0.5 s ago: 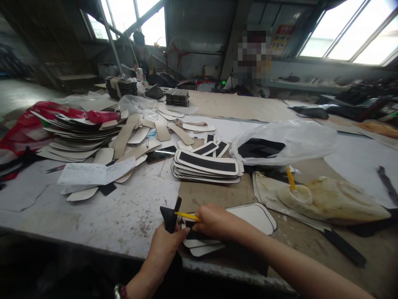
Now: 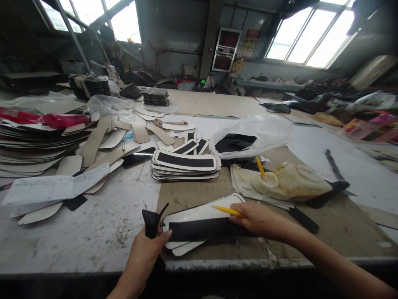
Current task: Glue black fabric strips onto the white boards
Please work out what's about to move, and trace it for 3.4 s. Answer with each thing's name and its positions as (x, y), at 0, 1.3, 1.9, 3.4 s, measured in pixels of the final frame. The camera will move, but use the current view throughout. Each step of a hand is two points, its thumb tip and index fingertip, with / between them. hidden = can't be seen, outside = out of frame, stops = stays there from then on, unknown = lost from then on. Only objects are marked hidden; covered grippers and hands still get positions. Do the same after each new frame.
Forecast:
yellow-handled glue brush: (230, 211) (248, 202) (258, 202) (257, 217)
bunch of black fabric strips: (152, 222) (149, 226) (139, 226) (123, 239)
black fabric strip: (208, 228) (202, 222) (201, 217) (193, 228)
white rounded board: (204, 219) (204, 221) (200, 217) (193, 230)
left hand: (171, 228)/(161, 236) (171, 227)/(161, 233) (158, 226)/(153, 238) (150, 236)/(142, 239)
right hand: (230, 217)/(233, 221) (249, 203)/(248, 209) (241, 205)/(249, 219) (239, 216)/(248, 232)

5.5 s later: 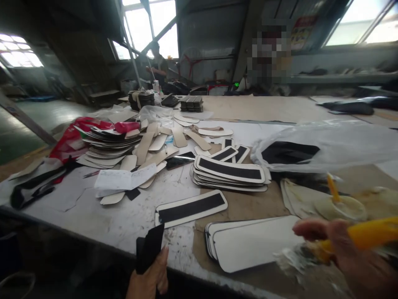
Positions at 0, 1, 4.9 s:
yellow-handled glue brush: (348, 241) (304, 244) (218, 238)
bunch of black fabric strips: (149, 248) (202, 239) (178, 246)
left hand: (168, 245)/(157, 276) (215, 241)/(201, 236) (194, 252)/(191, 243)
right hand: (313, 222)/(296, 235) (279, 229)/(277, 238) (223, 245)/(225, 250)

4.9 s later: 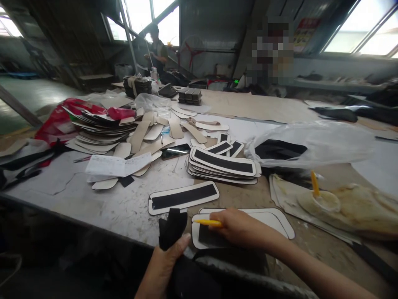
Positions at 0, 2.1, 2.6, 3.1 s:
yellow-handled glue brush: (210, 223) (267, 215) (266, 213) (290, 218)
white rounded board: (241, 226) (228, 228) stops
black fabric strip: (227, 248) (226, 228) (227, 227) (230, 226)
right hand: (215, 229)/(216, 233) (266, 222)/(269, 226) (267, 224)/(272, 223) (286, 218)/(287, 229)

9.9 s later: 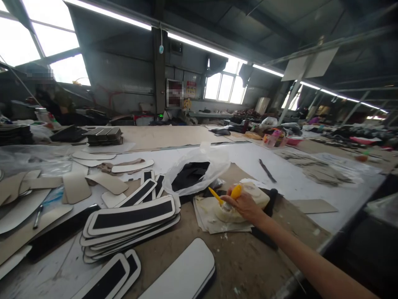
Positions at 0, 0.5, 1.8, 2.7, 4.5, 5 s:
yellow-handled glue brush: (234, 194) (247, 200) outside outside outside outside
right hand: (222, 195)/(228, 199) (228, 204)/(234, 209) outside outside outside outside

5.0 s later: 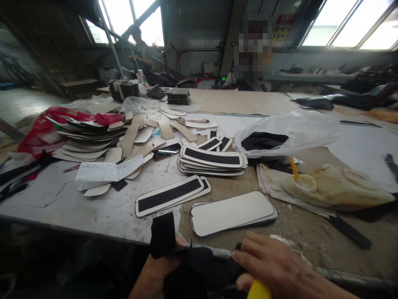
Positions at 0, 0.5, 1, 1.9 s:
yellow-handled glue brush: (260, 288) (235, 251) (232, 233) (209, 201)
bunch of black fabric strips: (164, 235) (177, 246) (171, 229) (178, 216)
black fabric strip: (211, 262) (208, 274) (214, 255) (221, 217)
left hand: (185, 250)/(181, 245) (198, 234)/(200, 258) (192, 239)/(188, 239) (195, 216)/(192, 223)
right hand: (235, 269)/(237, 264) (221, 272)/(241, 285) (221, 249)/(229, 255) (211, 211)/(217, 213)

